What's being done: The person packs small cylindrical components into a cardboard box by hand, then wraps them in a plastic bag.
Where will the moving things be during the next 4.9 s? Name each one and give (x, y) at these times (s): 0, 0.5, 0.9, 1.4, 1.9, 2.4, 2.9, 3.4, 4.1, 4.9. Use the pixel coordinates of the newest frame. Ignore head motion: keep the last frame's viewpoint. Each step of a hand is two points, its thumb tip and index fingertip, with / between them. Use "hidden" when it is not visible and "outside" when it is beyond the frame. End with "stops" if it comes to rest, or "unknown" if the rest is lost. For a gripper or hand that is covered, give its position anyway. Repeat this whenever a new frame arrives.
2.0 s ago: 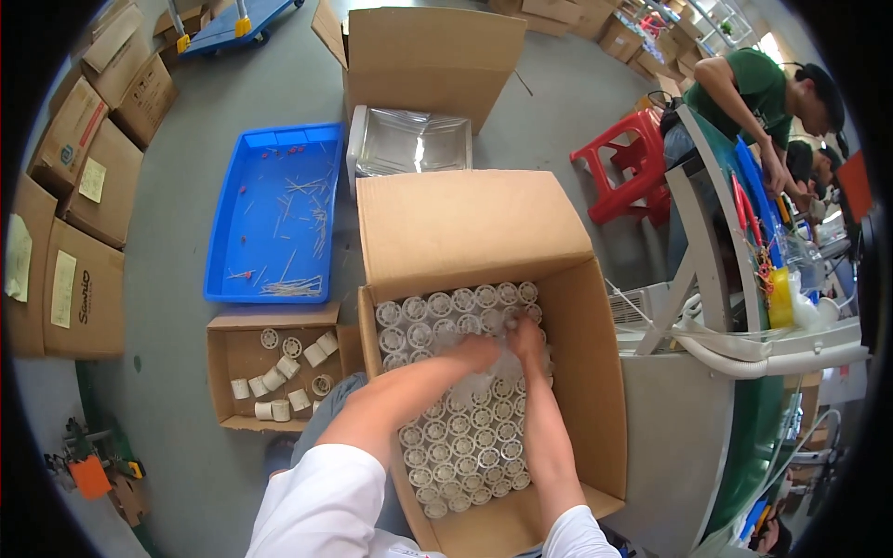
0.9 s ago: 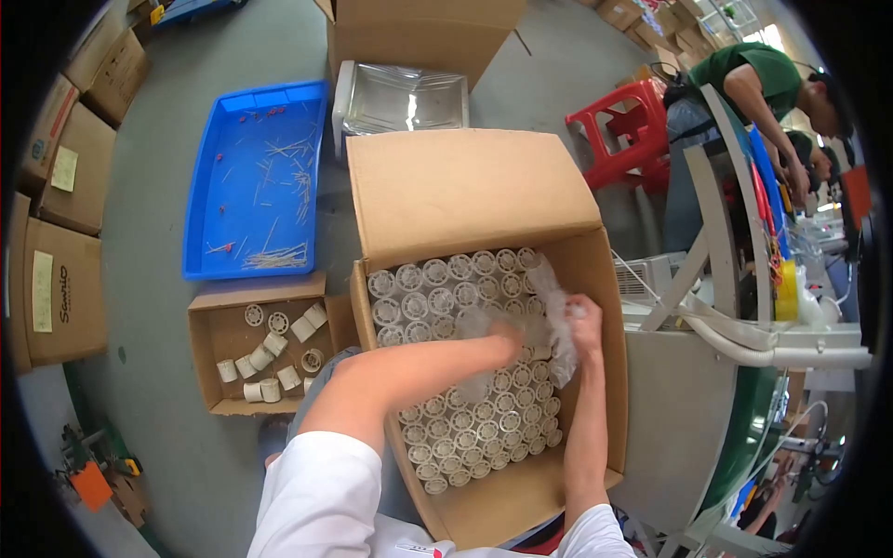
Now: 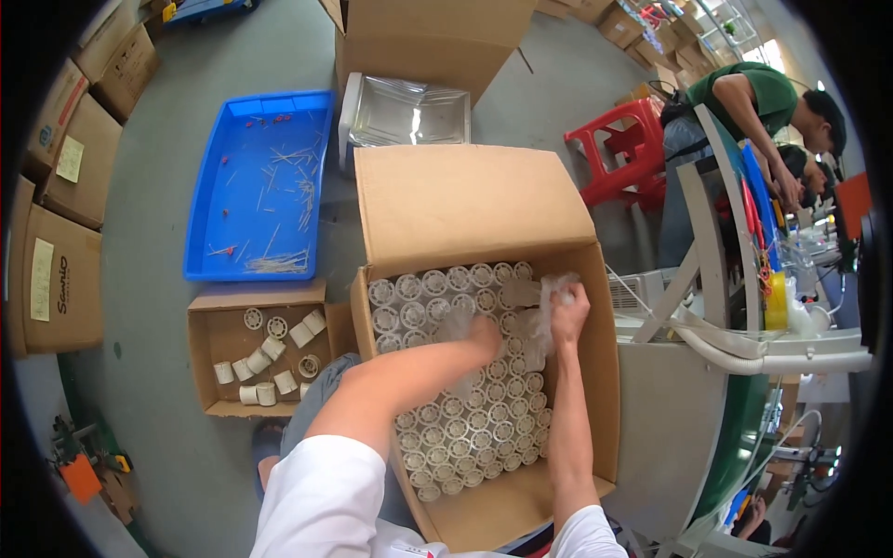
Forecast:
bunch of clear plastic bags: (547, 310) (496, 310) (525, 310) (527, 352) (482, 303) (485, 362) (479, 366) (498, 363) (457, 376) (467, 389)
bunch of clear plastic bags: (463, 342) (454, 326) (460, 334) (428, 307) (436, 314) (445, 314) (426, 319) (428, 308) (401, 329) (397, 308)
left hand: (480, 348)/(480, 344) (481, 331)/(481, 331) (480, 329)/(482, 327) (449, 289)/(443, 282) (452, 279)/(455, 275) (450, 290)/(450, 289) (451, 316)/(454, 301) (453, 304)/(458, 300) (400, 353)/(406, 349) (420, 305)/(426, 291)
right hand: (551, 292)/(554, 285) (482, 285)/(487, 277) (531, 291)/(536, 287) (516, 326)/(521, 325) (480, 284)/(481, 281) (483, 326)/(486, 319) (470, 345)/(470, 335) (512, 335)/(514, 332) (443, 365)/(444, 358) (465, 363)/(463, 347)

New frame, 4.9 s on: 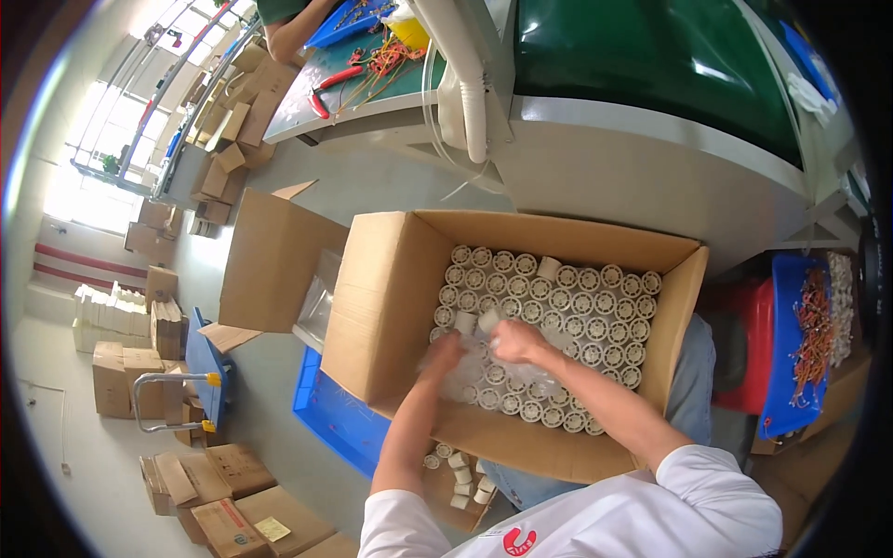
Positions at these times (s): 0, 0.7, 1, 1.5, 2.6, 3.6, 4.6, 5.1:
bunch of clear plastic bags: (530, 354) (510, 347) (519, 341) (520, 354) (522, 388) (514, 393) (531, 400) (539, 374)
bunch of clear plastic bags: (458, 368) (442, 370) (457, 380) (459, 366) (456, 371) (454, 368) (450, 403) (481, 391)
left hand: (464, 350)/(457, 340) (446, 348)/(447, 333) (455, 362)/(457, 357) (466, 360)/(467, 354) (459, 369)/(459, 361) (458, 349)/(460, 347) (452, 393)/(451, 388) (495, 353)/(490, 355)
right hand: (501, 349)/(492, 343) (483, 356)/(484, 358) (494, 356)/(491, 350) (496, 371)/(492, 365) (492, 381)/(485, 375) (486, 399)/(484, 391) (509, 396)/(505, 387) (519, 345)/(529, 351)

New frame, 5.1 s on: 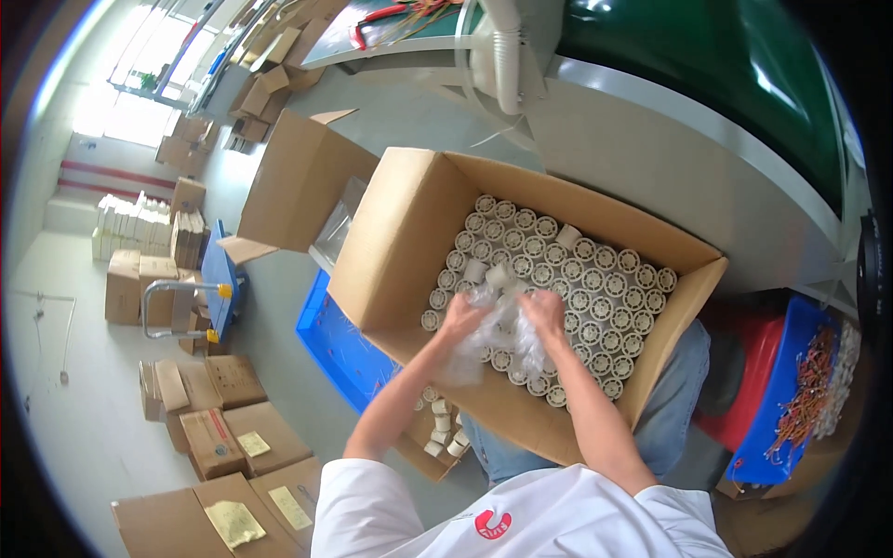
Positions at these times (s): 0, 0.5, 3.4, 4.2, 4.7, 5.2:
bunch of clear plastic bags: (527, 338) (593, 356) (681, 491) (641, 470) (677, 475) (635, 524)
small clear plastic bag: hidden hidden (620, 475) (590, 350) (587, 461) (597, 494)
left hand: (490, 306)/(485, 308) (589, 385)/(592, 366) (597, 484)/(613, 461) (587, 342)/(582, 344) (577, 476)/(567, 478) (588, 505)/(582, 505)
right hand: (514, 304)/(523, 313) (592, 380)/(592, 358) (677, 481)/(691, 471) (625, 479)/(640, 473) (671, 474)/(700, 448) (648, 525)/(641, 514)

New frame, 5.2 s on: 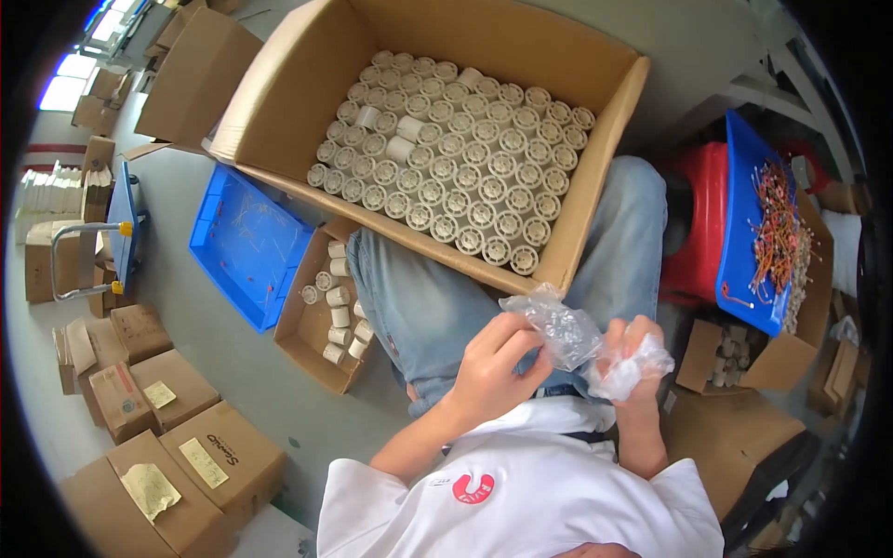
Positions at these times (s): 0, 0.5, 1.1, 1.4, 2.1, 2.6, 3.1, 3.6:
bunch of clear plastic bags: (628, 367) (613, 386) (611, 393) (576, 404) (563, 402) (595, 383) (565, 401) (560, 389)
small clear plastic bag: (555, 326) (562, 356) (564, 354) (553, 362) (545, 353) (555, 344) stops
left hand: (545, 346)/(538, 343) (540, 369)/(546, 353) (553, 360)/(543, 357) (553, 366)/(553, 351) (533, 344)/(529, 339) (550, 350)/(549, 350) (548, 342)/(548, 339) (567, 379)/(565, 369)
right hand: (653, 358)/(630, 353) (617, 376)/(604, 377) (595, 389)/(604, 377) (571, 400)/(566, 368) (562, 395)/(558, 380) (575, 387)/(574, 345) (547, 403)/(554, 374) (557, 376)/(562, 319)

